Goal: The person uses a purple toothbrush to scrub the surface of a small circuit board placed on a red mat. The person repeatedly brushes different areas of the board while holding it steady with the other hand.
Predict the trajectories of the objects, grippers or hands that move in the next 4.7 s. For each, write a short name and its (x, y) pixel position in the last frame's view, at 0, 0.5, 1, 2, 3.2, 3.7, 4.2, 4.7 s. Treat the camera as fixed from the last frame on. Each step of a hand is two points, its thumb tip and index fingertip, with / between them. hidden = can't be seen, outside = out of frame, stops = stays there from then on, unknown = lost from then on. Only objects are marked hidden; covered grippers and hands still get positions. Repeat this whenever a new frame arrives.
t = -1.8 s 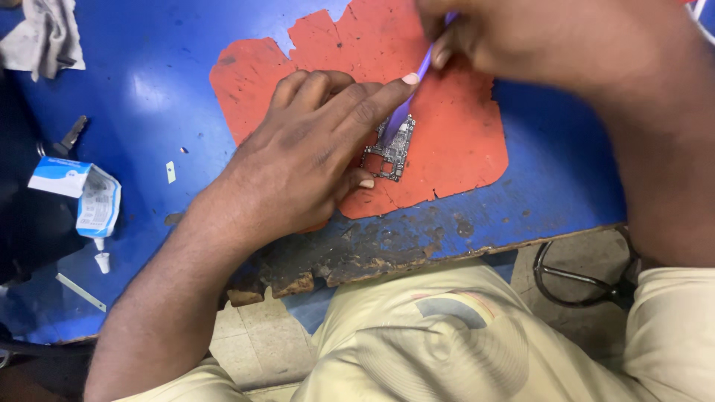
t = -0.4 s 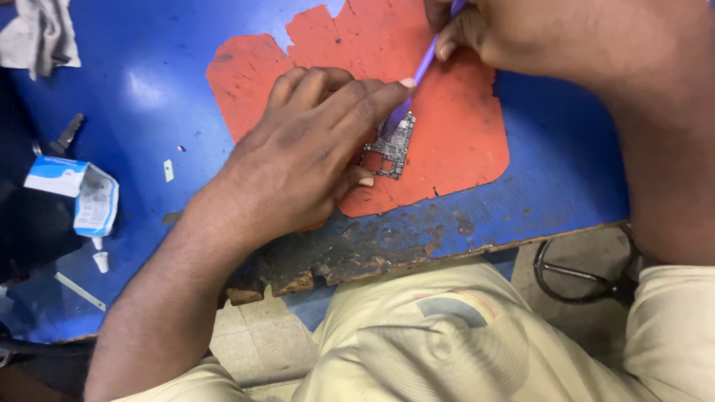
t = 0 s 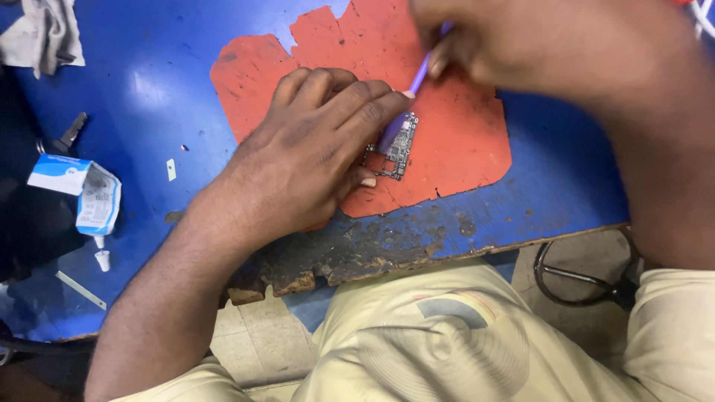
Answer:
purple toothbrush: (417, 85) (410, 100) hidden hidden (404, 110) (427, 78) (420, 85) (413, 93)
left hand: (370, 176)/(405, 96) (369, 179)/(405, 96) (369, 179)/(404, 96) (366, 183)/(390, 107) (373, 188)/(386, 107) (374, 186)/(388, 108) (374, 189)/(388, 108) (369, 194)/(386, 106)
right hand: (446, 50)/(441, 45) (439, 68)/(435, 59) unknown

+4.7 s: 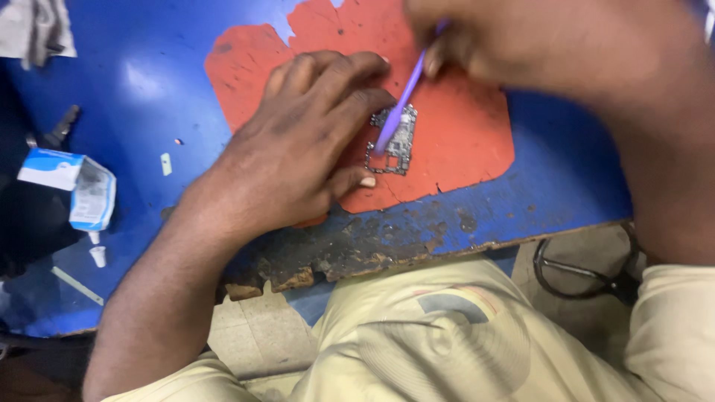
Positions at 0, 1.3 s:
purple toothbrush: (412, 84) (411, 121)
right hand: (461, 45)/(445, 40) (452, 71)/(433, 75)

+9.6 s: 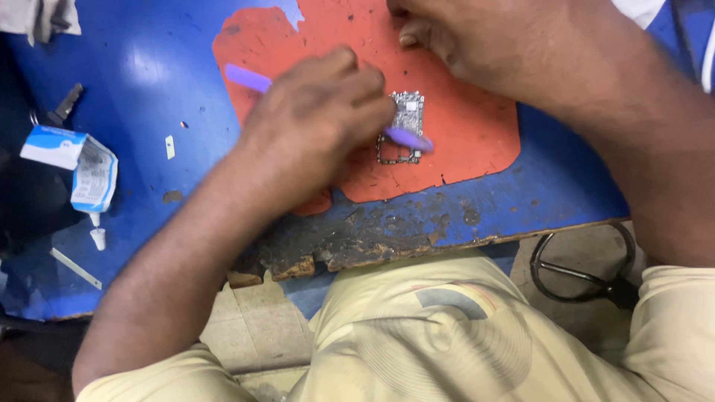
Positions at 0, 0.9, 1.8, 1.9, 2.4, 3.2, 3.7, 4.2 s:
purple toothbrush: (328, 108) (322, 108) (297, 80) (325, 108) (310, 92) (306, 88) (317, 97) (295, 80)
small circuit board: (401, 128) (401, 128) (396, 114) (398, 118) stops
left hand: (366, 130)/(364, 119) (358, 140)/(369, 122) (331, 104)/(337, 94) (339, 128)/(355, 108) (333, 111)/(351, 99) (337, 106)/(344, 98) (343, 109)/(353, 97) (338, 100)/(341, 93)

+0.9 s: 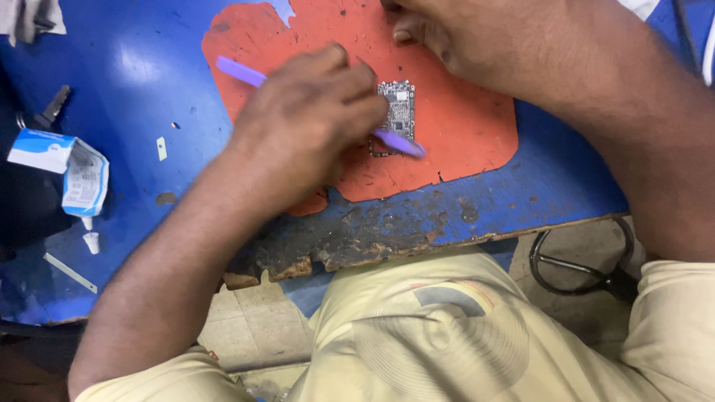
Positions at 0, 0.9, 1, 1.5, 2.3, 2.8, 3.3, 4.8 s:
purple toothbrush: (321, 107) (295, 79) (324, 107) (308, 91) (304, 87) (315, 96) (293, 79) (319, 104)
left hand: (356, 139)/(368, 122) (329, 103)/(335, 93) (338, 127)/(353, 108) (331, 110)/(349, 98) (336, 105)/(343, 97) (342, 108)/(351, 96) (337, 99)/(340, 92) (352, 115)/(356, 109)
right hand: (411, 33)/(407, 16) (418, 77)/(392, 74) (414, 78)/(387, 74) (418, 82)/(390, 77) (420, 78)/(393, 74) (419, 80)/(393, 73) (416, 79)/(391, 75) (420, 74)/(388, 70)

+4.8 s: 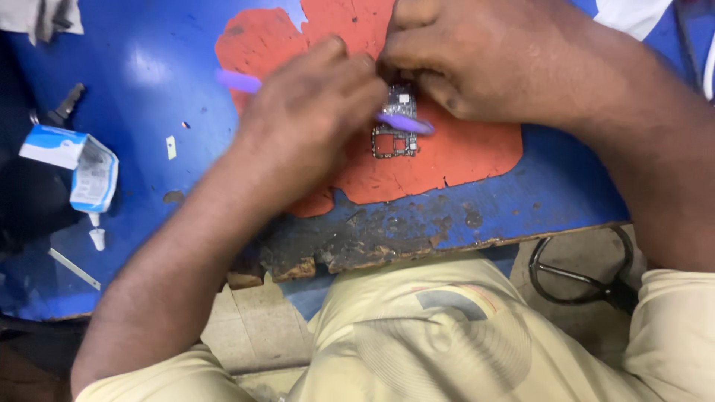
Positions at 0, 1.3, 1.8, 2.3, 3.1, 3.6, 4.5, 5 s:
purple toothbrush: (325, 104) (306, 90) (318, 105) (311, 90) (305, 92) (320, 103) (312, 91) (312, 97)
left hand: (357, 115)/(361, 110) (341, 110)/(347, 104) (348, 119)/(354, 112) (341, 106)/(341, 102) (343, 106)/(345, 101) (347, 113)/(357, 101) (342, 107)/(348, 97) (346, 114)/(351, 105)
right hand: (425, 76)/(394, 71) (451, 52)/(419, 48) (438, 76)/(397, 75) (435, 86)/(400, 85) (432, 87)/(404, 82) stops

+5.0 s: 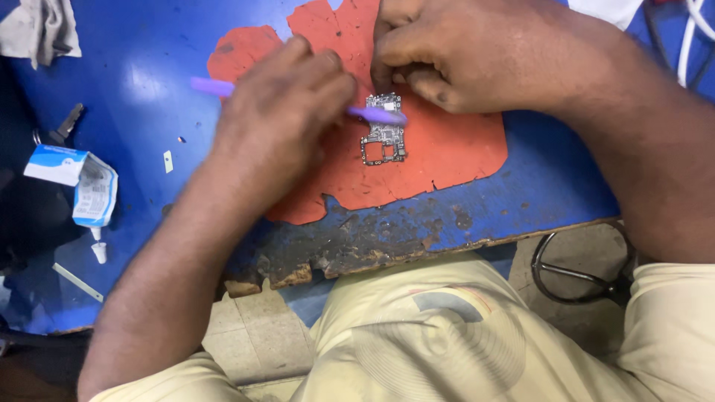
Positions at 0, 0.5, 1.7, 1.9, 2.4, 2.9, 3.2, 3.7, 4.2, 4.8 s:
left hand: (333, 118)/(337, 108) (338, 115)/(344, 105) (330, 110)/(329, 100) (338, 115)/(337, 108) (330, 112)/(334, 102) (334, 111)/(337, 105) (331, 113)/(337, 104) (329, 120)/(338, 104) (328, 111)/(328, 105) (318, 108)/(322, 100)

